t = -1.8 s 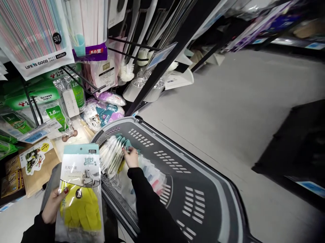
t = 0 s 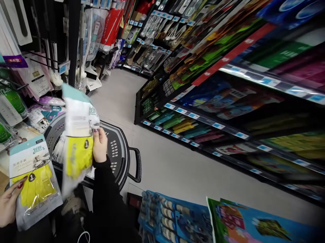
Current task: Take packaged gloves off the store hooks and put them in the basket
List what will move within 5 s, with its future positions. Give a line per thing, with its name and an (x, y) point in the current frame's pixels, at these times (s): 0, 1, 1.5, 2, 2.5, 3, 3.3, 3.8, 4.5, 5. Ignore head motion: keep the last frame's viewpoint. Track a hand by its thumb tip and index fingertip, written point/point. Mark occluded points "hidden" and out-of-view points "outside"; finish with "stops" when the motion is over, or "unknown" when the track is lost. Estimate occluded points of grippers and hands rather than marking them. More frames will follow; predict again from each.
yellow rubber gloves pack with teal header: (35, 182) (36, 179) (36, 180) (38, 177) (38, 177) (38, 176) (39, 175) (38, 176) (52, 163) (61, 130)
yellow rubber gloves pack with teal header: (78, 138) (80, 149) (80, 146) (80, 148) (79, 148) (80, 147) (78, 148) (77, 150) hidden hidden
left hand: (24, 183)/(23, 180) (24, 182)/(25, 178) (24, 181)/(26, 178) (25, 178)/(28, 176) (25, 178)/(28, 176) (25, 178)/(28, 175) (27, 176)/(29, 173) (26, 177)/(29, 174) (38, 165)/(37, 154) (67, 157)/(64, 140)
right hand: (98, 128)/(89, 131) (82, 151)/(84, 147) (77, 149)/(80, 147) (78, 149)/(80, 149) (76, 146)/(80, 144) (78, 151)/(81, 144) (75, 146)/(79, 145) (75, 151)/(79, 150) (72, 148)/(69, 147) (68, 148)/(61, 143)

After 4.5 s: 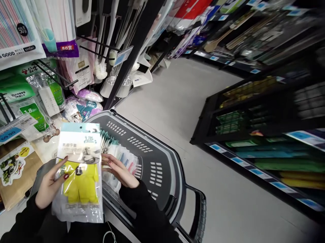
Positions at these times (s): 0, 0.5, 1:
yellow rubber gloves pack with teal header: (80, 173) (102, 147) (104, 162)
left hand: (66, 172)/(66, 158) (103, 189)/(101, 158) (89, 173)/(89, 151)
right hand: (104, 161)/(100, 156) (110, 186)/(99, 166) (130, 180)/(124, 173)

